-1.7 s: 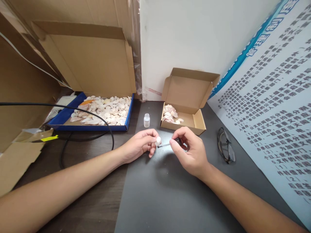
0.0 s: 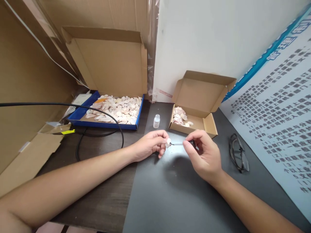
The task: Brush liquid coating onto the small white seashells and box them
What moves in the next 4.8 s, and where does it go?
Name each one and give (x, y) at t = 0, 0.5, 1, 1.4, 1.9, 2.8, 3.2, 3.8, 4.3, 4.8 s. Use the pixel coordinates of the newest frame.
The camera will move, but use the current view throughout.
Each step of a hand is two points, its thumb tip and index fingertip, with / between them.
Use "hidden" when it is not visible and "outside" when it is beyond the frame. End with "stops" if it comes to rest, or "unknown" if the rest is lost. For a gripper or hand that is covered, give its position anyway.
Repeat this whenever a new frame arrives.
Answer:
small brush with black cap handle: (183, 144) (183, 145) (183, 142) (181, 141) (186, 148) (208, 125) (209, 125) (222, 120) (215, 119) (180, 141)
small white seashell: (168, 142) (168, 142) (169, 142) (169, 143) (170, 142) (188, 116) hidden hidden hidden hidden
small white seashell: hidden hidden hidden hidden hidden hidden hidden hidden (196, 121) (162, 148)
left hand: (170, 142)/(167, 142) (170, 141)/(168, 142) (170, 141)/(168, 143) (170, 142)/(168, 143) (171, 141)/(168, 142) (181, 123)/(182, 124) unknown
right hand: (183, 142)/(186, 144) (184, 141)/(187, 145) (185, 141)/(187, 143) (184, 140)/(186, 142) (188, 140)/(192, 146) (215, 118)/(215, 125) (214, 118)/(215, 125) (230, 114)/(227, 119) (224, 115)/(220, 118) (187, 136)/(183, 137)

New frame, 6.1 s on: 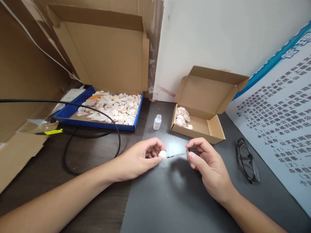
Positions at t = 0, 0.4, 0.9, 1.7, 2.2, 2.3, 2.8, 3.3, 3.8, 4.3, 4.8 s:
small brush with black cap handle: (183, 153) (184, 153) (184, 153) (184, 156) (183, 157) (183, 158) (184, 159) (184, 159) (187, 154) (194, 141) (192, 140)
small white seashell: (163, 155) (165, 156) (166, 158) (166, 160) (166, 161) (166, 161) (166, 161) (166, 162) (167, 170) (182, 221) hidden
left hand: (168, 158)/(164, 156) (168, 161)/(165, 155) (172, 163)/(165, 158) (172, 163)/(164, 162) (174, 164)/(163, 165) (174, 164)/(163, 165) (173, 164)/(163, 165) (172, 163)/(163, 164) (168, 178)/(160, 170) (178, 204)/(181, 185) (178, 231)/(173, 210)
right hand: (188, 151)/(187, 150) (191, 149)/(189, 147) (192, 150)/(190, 148) (191, 152)/(190, 151) (190, 153)/(189, 152) (189, 154)/(188, 152) (190, 153)/(189, 153) (190, 153)/(190, 154) (192, 147)/(192, 148) (199, 136)/(198, 138) (196, 136)/(197, 140)

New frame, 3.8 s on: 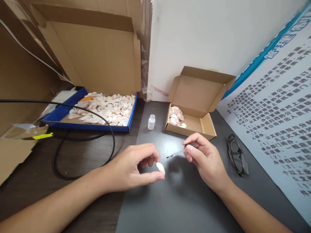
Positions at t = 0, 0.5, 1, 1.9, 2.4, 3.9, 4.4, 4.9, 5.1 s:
small brush with black cap handle: (180, 152) (186, 139) (184, 139) (209, 124) (208, 124) (214, 123) (221, 122) (216, 124) (200, 133)
small white seashell: (161, 168) (174, 217) hidden hidden hidden hidden hidden hidden hidden
small white seashell: hidden hidden hidden hidden hidden hidden hidden (192, 128) (176, 143)
left hand: (161, 177)/(153, 169) (171, 201)/(174, 182) (172, 227)/(168, 207) (182, 120)/(183, 118) (178, 116)/(180, 115) (186, 123)/(186, 123) (187, 121)/(188, 120) (194, 130)/(191, 127) (180, 144)/(174, 141)
right hand: (184, 145)/(185, 146) (191, 134)/(190, 136) (188, 134)/(189, 138) (216, 122)/(214, 126) (215, 121)/(212, 125) (221, 120)/(218, 123) (228, 119)/(224, 122) (224, 121)/(220, 125) (208, 129)/(205, 131)

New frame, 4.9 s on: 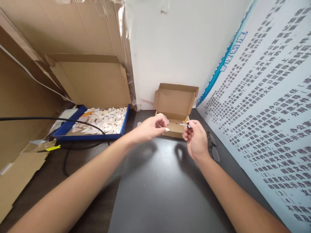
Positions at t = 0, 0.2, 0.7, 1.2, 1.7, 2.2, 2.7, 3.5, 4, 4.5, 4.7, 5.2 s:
small brush with black cap handle: (185, 125) (173, 133) (161, 144) (161, 143) (160, 147) (160, 145) (161, 146) (158, 149) (159, 147) (160, 149) (158, 150) (157, 150)
small white seashell: (167, 129) (155, 142) (148, 149) (147, 150) (147, 150) (148, 151) stops
left hand: (168, 131)/(166, 129) (158, 142)/(155, 141) (151, 151)/(149, 148) (151, 150)/(149, 148) (151, 153)/(150, 148) (151, 153)/(151, 149) (151, 155)/(151, 150) stops
right hand: (189, 122)/(188, 125) (178, 129)/(177, 131) (164, 143)/(164, 141) (163, 142)/(164, 140) (161, 145)/(163, 145) (162, 144)/(163, 142) (162, 143)/(163, 143) (160, 147)/(161, 146) stops

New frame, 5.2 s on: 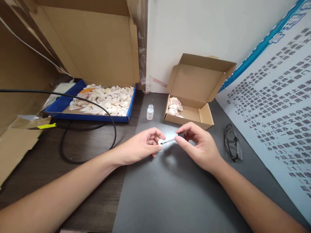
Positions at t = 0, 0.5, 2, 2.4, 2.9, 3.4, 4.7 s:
left hand: (167, 147)/(164, 141) (167, 148)/(166, 140) (164, 152)/(161, 147) (163, 152)/(162, 144) (164, 151)/(163, 144) (167, 150)/(165, 144) (165, 146)/(167, 142)

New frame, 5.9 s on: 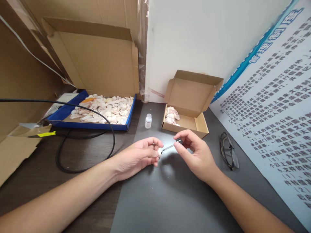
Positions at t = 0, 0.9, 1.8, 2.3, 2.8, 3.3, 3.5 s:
left hand: (162, 156)/(162, 148) (161, 153)/(162, 149) (160, 152)/(161, 148) (160, 152)/(160, 149) stops

